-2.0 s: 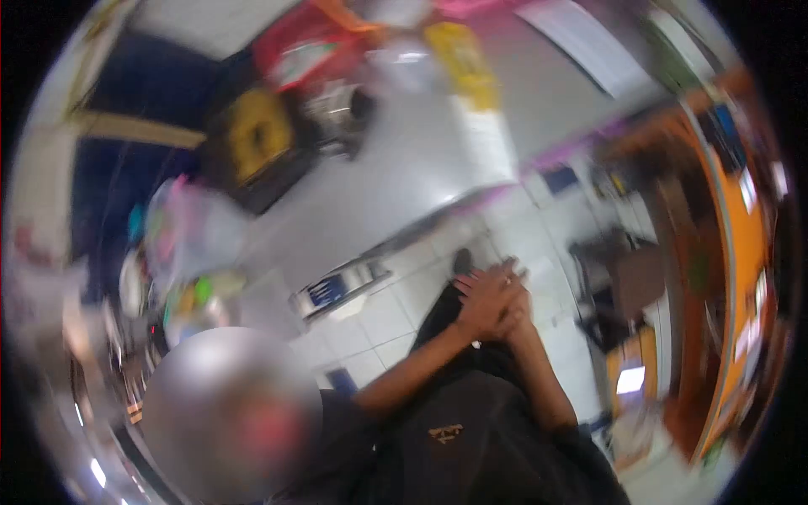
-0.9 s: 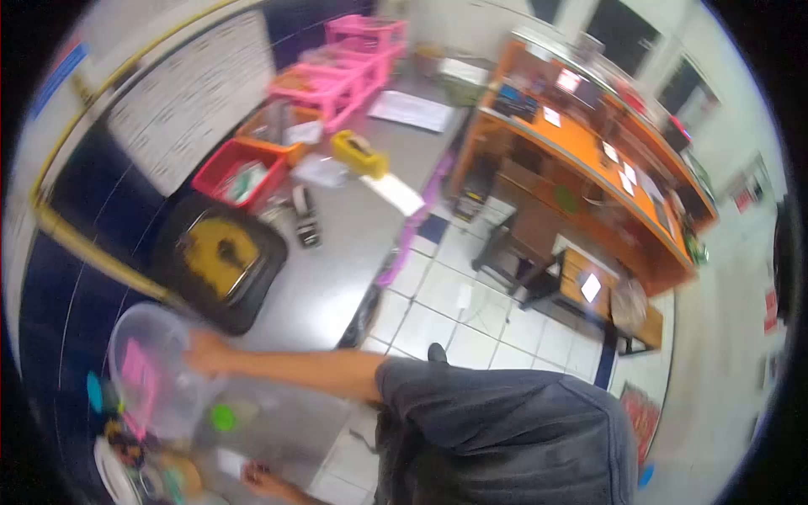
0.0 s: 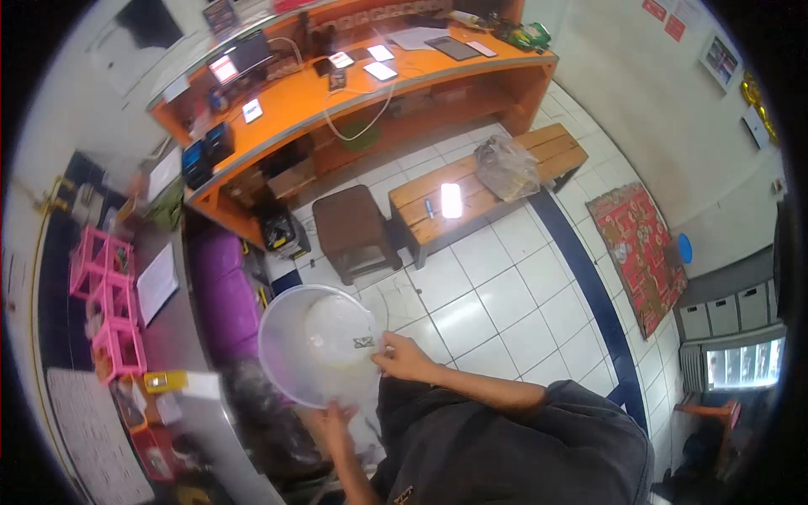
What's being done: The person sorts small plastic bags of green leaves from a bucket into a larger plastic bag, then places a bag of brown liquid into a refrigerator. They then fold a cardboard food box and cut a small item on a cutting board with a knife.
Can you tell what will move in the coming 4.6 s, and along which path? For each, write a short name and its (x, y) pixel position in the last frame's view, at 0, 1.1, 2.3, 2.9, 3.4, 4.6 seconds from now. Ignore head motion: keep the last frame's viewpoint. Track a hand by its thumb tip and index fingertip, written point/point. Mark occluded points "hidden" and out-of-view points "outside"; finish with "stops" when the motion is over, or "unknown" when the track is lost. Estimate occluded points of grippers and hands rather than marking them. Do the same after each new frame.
translucent plastic bucket: (322, 345) (466, 118) hidden (366, 137) stops
dark brown sauce pouches: hidden hidden (495, 163) (495, 163) (495, 163) (528, 126)
left hand: (332, 395)/(319, 389) (375, 150)/(369, 149) (370, 128)/(366, 121) (423, 131)/(417, 121) (507, 149)/(507, 148) (503, 126)/(505, 125)
right hand: (373, 355)/(377, 351) (484, 130)/(484, 134) (376, 118)/(376, 119) (523, 165)/(526, 168) (515, 150)/(514, 149) (539, 127)/(539, 124)

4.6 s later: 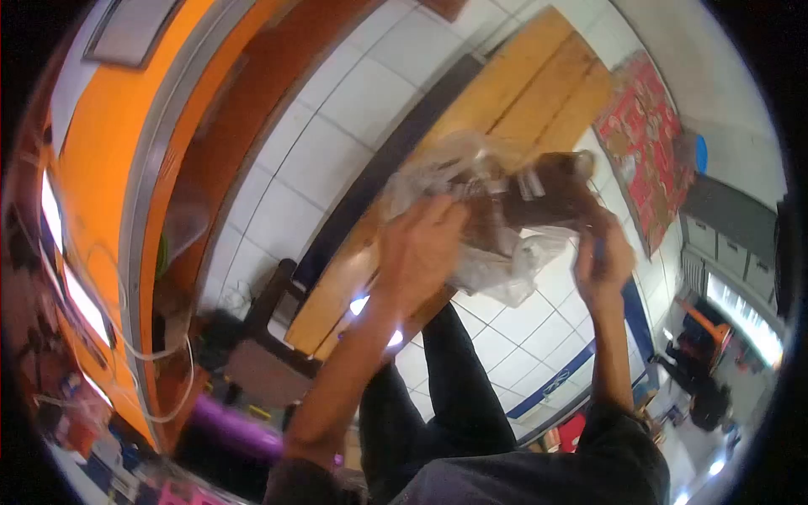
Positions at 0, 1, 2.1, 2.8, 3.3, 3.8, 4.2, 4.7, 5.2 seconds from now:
large clear plastic bag: (470, 217) (466, 239) (466, 239) (466, 239) (466, 239) (466, 239) (464, 239) (538, 324) (631, 370)
dark brown sauce pouches: (545, 192) (323, 478) (267, 450) (251, 431) hidden hidden hidden hidden hidden
purple storage box lid: (250, 435) (250, 435) (250, 435) (244, 454) (242, 448) (253, 440) (253, 440) hidden hidden
pair of brown liquid pouches: hidden hidden hidden hidden hidden hidden (478, 330) (621, 423) (680, 436)
left hand: (455, 227)/(461, 216) (301, 478)/(302, 468) (254, 426)/(250, 428) (249, 449)/(248, 449) (251, 440)/(249, 440) (285, 436)/(279, 433) (380, 422)/(374, 413) (606, 367)/(597, 372) (650, 362)/(651, 336)
right hand: (589, 224)/(591, 217) (311, 480)/(305, 473) (267, 457)/(271, 456) (248, 447)/(246, 442) (262, 439)/(260, 433) (424, 420)/(433, 418) (565, 285)/(577, 269) (650, 444)/(637, 434) (689, 456)/(676, 455)

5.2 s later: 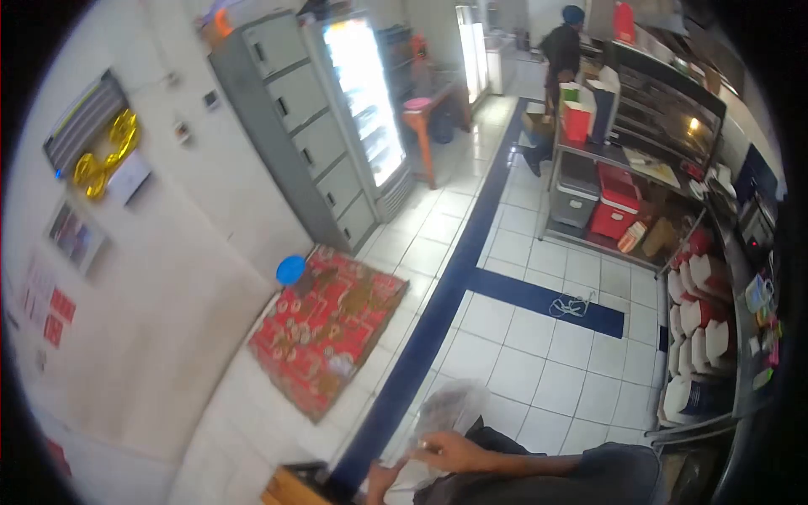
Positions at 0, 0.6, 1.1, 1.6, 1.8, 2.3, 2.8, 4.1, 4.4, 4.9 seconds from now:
large clear plastic bag: (442, 423) (489, 209) (498, 151) (491, 114) (493, 106) (503, 88) (505, 74) (495, 52) stops
pair of brown liquid pouches: (420, 442) (490, 181) hidden hidden hidden hidden hidden (508, 46) (500, 44) (496, 37)
glass refrigerator door with log sheet: (470, 53) (470, 53) (470, 53) (470, 53) (470, 53) (470, 53) (470, 53) (448, 38) stops
left hand: (401, 458)/(382, 462) (439, 175)/(439, 177) (490, 90)/(491, 93) (480, 61)/(482, 64) (486, 53)/(489, 55) (494, 46)/(496, 47) (494, 39)/(495, 39) (483, 38)/(482, 40) (478, 39)/(475, 40) (476, 38)/(474, 38)
right hand: (414, 446)/(433, 450) (528, 137)/(525, 151) (509, 118)/(511, 118) (486, 112)/(487, 111) (492, 107)/(493, 107) (493, 88)/(494, 89) (498, 73)/(499, 74) (509, 42)/(511, 43) (502, 41)/(503, 42) (500, 34)/(499, 35)

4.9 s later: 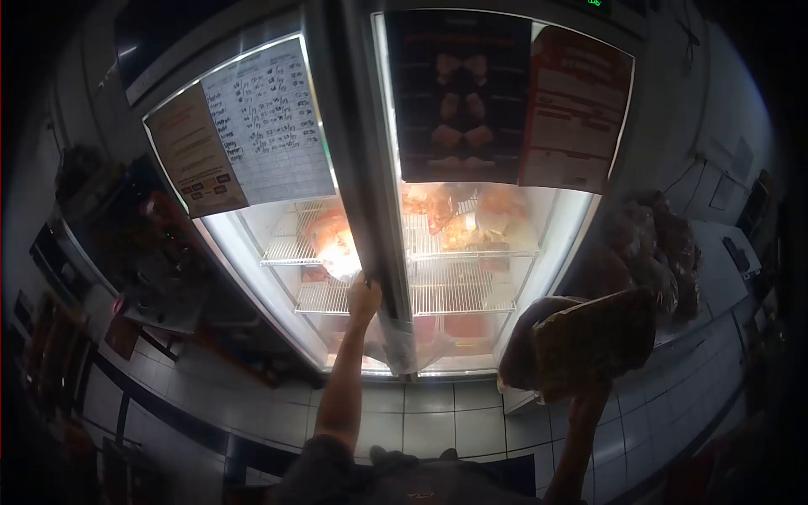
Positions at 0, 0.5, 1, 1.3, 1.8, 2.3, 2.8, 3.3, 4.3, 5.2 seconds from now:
large clear plastic bag: (349, 386) (331, 406) (311, 426) (288, 418) (281, 416) (275, 414) (308, 407) (324, 434) hidden (357, 398)
pair of brown liquid pouches: (581, 343) (526, 256) (299, 116) (257, 114) (290, 130) (291, 138) stops
glass refrigerator door with log sheet: (278, 208) (262, 215) (153, 261) (134, 260) (127, 257) (144, 315) (183, 349) (171, 326) (145, 252) (143, 239)
left hand: (374, 273)/(372, 267) (359, 336)/(346, 332) (266, 403)/(246, 394) (246, 407)/(232, 400) (241, 388)/(229, 383) (251, 411)/(240, 405) (259, 405)/(251, 406) (282, 404)/(271, 404) (296, 410)/(278, 409) (295, 405)/(280, 400)
right hand: (591, 368)/(600, 354) (537, 276)/(555, 252) (298, 143)/(315, 135) (269, 120)/(277, 105) (264, 128)/(271, 111) (260, 303)/(260, 302) (303, 437)/(303, 435) (317, 450)/(315, 451) (314, 453)/(310, 450) (367, 339)/(345, 328)

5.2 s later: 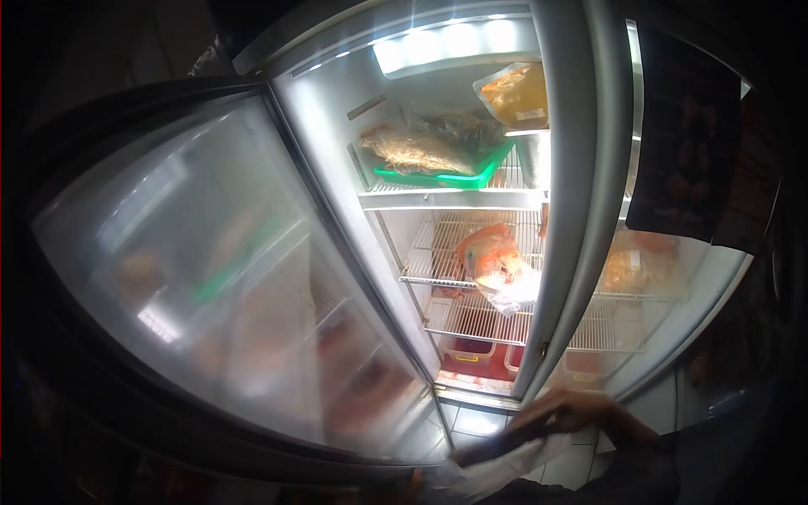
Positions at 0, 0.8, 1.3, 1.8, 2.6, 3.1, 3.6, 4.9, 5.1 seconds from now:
large clear plastic bag: (490, 470) (459, 446) (453, 435) (465, 435) (473, 419) (245, 409) (186, 372) (125, 341) (118, 345)
single brown liquid pouch: (505, 442) (406, 117) (419, 133) (434, 145) hidden hidden hidden hidden hidden
glass refrigerator door with log sheet: (234, 278) (237, 271) (230, 264) (271, 255) (441, 229) (441, 229) hidden hidden hidden
left hand: (420, 474)/(401, 464) (419, 471)/(397, 467) (420, 470)/(404, 465) (436, 470)/(424, 463) (445, 419)/(443, 408) (232, 434)/(235, 428) (216, 386)/(218, 380) (134, 348)/(134, 348) (123, 350)/(120, 355)
right hand: (533, 432)/(512, 420) (399, 128)/(400, 110) (396, 129)/(403, 111) (394, 158)/(412, 132) (506, 400)/(510, 362) (321, 419)/(322, 415) (213, 378)/(216, 380) (134, 345)/(136, 347) (127, 347)/(127, 347)

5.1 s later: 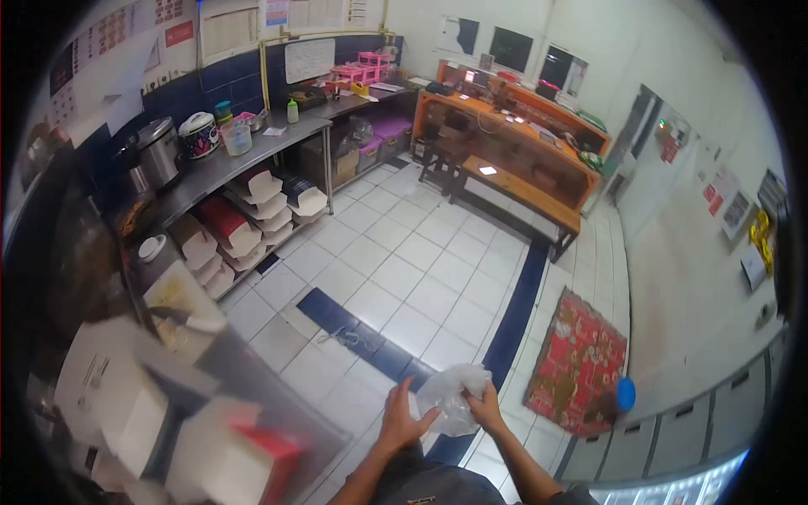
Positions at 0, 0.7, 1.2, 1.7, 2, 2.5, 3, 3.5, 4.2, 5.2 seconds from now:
large clear plastic bag: (452, 399) (451, 156) (427, 103) (427, 92) (438, 104) (459, 136) (473, 136) (459, 118) hidden hidden
left hand: (435, 405)/(415, 376) (441, 186)/(440, 185) (419, 127)/(420, 127) (421, 106)/(420, 107) (406, 119)/(405, 121) (415, 141)/(416, 142) (426, 142)/(426, 145) (423, 140)/(424, 142) (419, 176)/(421, 180) (473, 159)/(471, 159)
right hand: (463, 391)/(464, 377) (456, 176)/(453, 176) (426, 115)/(427, 114) (428, 105)/(428, 104) (443, 116)/(447, 115) (466, 140)/(468, 142) (479, 139)/(480, 137) (459, 137)/(460, 133) (484, 167)/(490, 170) (483, 171)/(489, 173)

